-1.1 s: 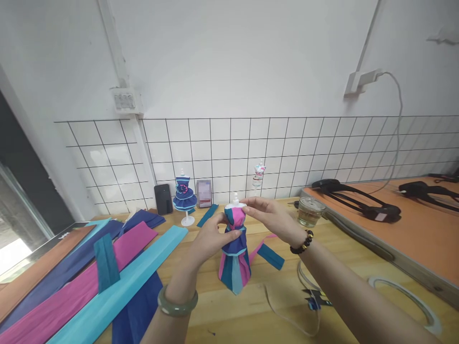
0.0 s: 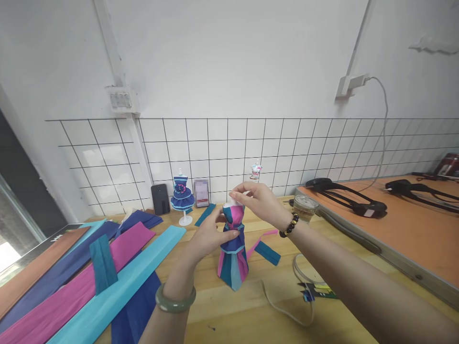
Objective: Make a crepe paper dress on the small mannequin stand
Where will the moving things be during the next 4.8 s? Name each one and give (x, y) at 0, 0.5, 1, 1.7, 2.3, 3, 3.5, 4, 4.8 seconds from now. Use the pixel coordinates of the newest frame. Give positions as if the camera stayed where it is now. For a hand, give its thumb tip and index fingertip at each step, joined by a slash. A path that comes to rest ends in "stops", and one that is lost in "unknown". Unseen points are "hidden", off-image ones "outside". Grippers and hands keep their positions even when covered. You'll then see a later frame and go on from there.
small mannequin in long pink, teal and blue paper dress: (232, 243) (228, 216) (224, 225) (219, 236) (191, 230) (225, 241) (234, 244) (239, 246) (240, 248)
narrow pink crepe paper strip: (260, 238) (260, 238) (260, 238) (260, 238) (259, 243) (280, 231) stops
left hand: (239, 230)/(234, 210) (215, 211)/(208, 200) (223, 211)/(219, 201) (215, 207)/(214, 210) (184, 197)/(188, 200) (222, 204)/(221, 210) (233, 207)/(231, 214) (236, 208)/(235, 214) (241, 210)/(238, 213)
right hand: (232, 192)/(232, 198) (230, 178)/(232, 184) (220, 180)/(219, 185) (243, 232)/(238, 227) (248, 248)/(239, 246) (233, 241)/(232, 231) (247, 235)/(237, 232) (250, 234)/(242, 233) (252, 232)/(243, 224)

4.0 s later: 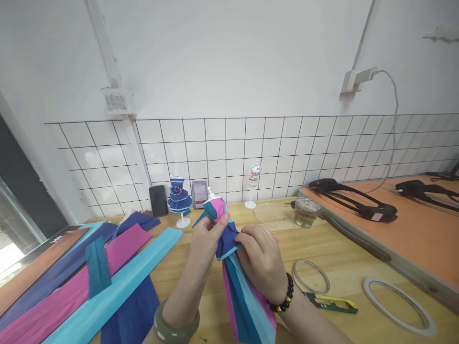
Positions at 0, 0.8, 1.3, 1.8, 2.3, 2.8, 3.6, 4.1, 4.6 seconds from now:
small mannequin in long pink, teal and blue paper dress: (230, 255) (232, 257) (230, 255) (231, 251) (229, 250) (227, 251) (221, 253) stops
left hand: (229, 214)/(228, 219) (234, 216)/(231, 218) (232, 215)/(228, 219) (226, 213)/(228, 217) (221, 210)/(223, 220) (224, 212)/(226, 216) (221, 212)/(225, 215) (215, 208)/(223, 210) unknown
right hand: (243, 242)/(234, 241) (245, 240)/(235, 230) (240, 243)/(231, 226) (242, 239)/(237, 222) (242, 237)/(234, 228) (244, 240)/(232, 226) (253, 231)/(239, 232) (238, 234)/(236, 230) (236, 246)/(227, 240)

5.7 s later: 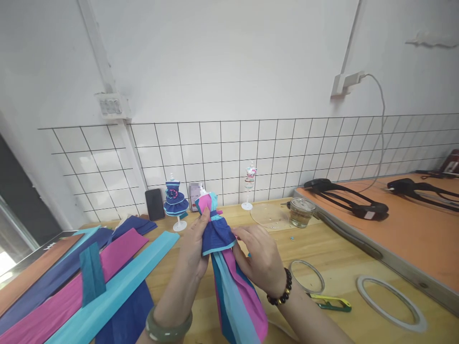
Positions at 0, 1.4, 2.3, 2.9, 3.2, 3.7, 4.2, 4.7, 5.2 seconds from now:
small mannequin in long pink, teal and blue paper dress: (221, 254) (226, 250) (228, 255) (227, 259) (228, 259) (245, 284) (265, 271) (272, 256) (273, 254)
left hand: (211, 208)/(220, 211) (213, 210)/(218, 217) (228, 217)/(229, 217) (230, 219)/(230, 224) (225, 215)/(230, 223) (261, 247)/(261, 253) (252, 243)/(252, 228) (261, 261)/(272, 238) (249, 249)/(261, 247)
right hand: (237, 242)/(229, 233) (244, 238)/(235, 236) (231, 235)/(227, 226) (235, 232)/(229, 222) (244, 220)/(234, 222) (255, 212)/(245, 219) (276, 201)/(268, 210) (300, 194)/(289, 200) (297, 194)/(287, 198)

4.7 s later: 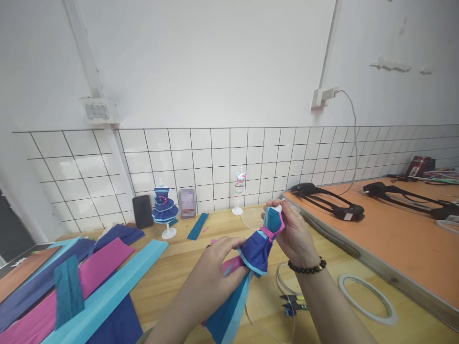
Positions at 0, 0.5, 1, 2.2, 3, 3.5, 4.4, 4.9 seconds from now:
small mannequin in long pink, teal and blue paper dress: (252, 260) (253, 259) (252, 259) (248, 268) (215, 209) (218, 208) stops
left hand: (247, 266)/(257, 243) (236, 254)/(248, 252) (229, 251)/(243, 244) unknown
right hand: (284, 199)/(274, 205) (281, 199)/(272, 203) (279, 200)/(270, 206) (263, 203)/(255, 209) (213, 180)/(211, 184) (214, 178)/(214, 181) (239, 193)/(241, 186) (311, 292)/(310, 303)

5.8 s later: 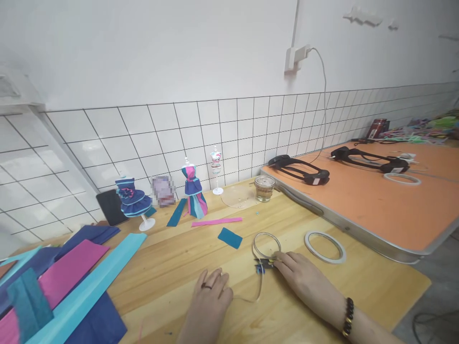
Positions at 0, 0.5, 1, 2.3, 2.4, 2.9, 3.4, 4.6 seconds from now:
small mannequin in long pink, teal and blue paper dress: (194, 190) (194, 190) (194, 190) (187, 203) (183, 215) (170, 291) stops
thin tape roll with loose trailing strip: (267, 246) (268, 249) (270, 251) (263, 258) stops
small black-bladed snips: (267, 262) (269, 265) (271, 269) stops
left hand: (224, 292)/(229, 298) (211, 284)/(217, 291) (211, 286)/(218, 283) (182, 272)/(182, 254) (170, 269)/(164, 249) (145, 271)/(126, 246) (138, 265)/(133, 242) (139, 267)/(137, 253)
right hand: (282, 268)/(273, 268) (289, 265)/(281, 270) (281, 272)/(275, 271) (166, 168)/(181, 174) (154, 176)/(174, 180) (89, 241)/(136, 239) (145, 262)/(154, 236) (153, 257)/(150, 262)

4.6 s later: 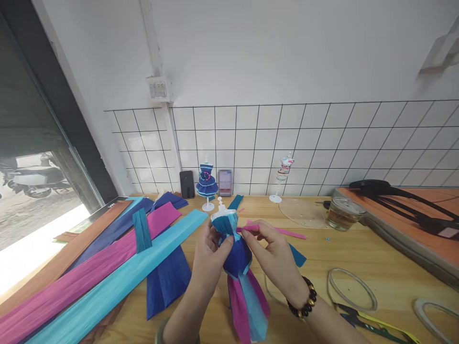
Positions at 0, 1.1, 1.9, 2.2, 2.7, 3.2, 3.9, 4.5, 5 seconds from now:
small mannequin in long pink, teal and blue paper dress: (238, 265) (238, 271) (241, 272) (242, 272) (241, 273) (241, 270) (219, 235) (231, 239) (231, 239)
left hand: (236, 234)/(230, 223) (236, 237)/(238, 220) (236, 240)/(241, 226) (239, 240)/(244, 225) (238, 240)/(243, 225) (236, 237)/(237, 223) (213, 225)/(209, 212) (218, 229)/(205, 208) (208, 237)/(200, 223)
right hand: (245, 231)/(239, 235) (244, 243)/(237, 242) (248, 251)/(237, 241) (249, 254)/(239, 243) (248, 255)/(237, 246) (262, 248)/(249, 239) (357, 274)/(343, 266) (363, 312)/(350, 306) (370, 321)/(357, 307)

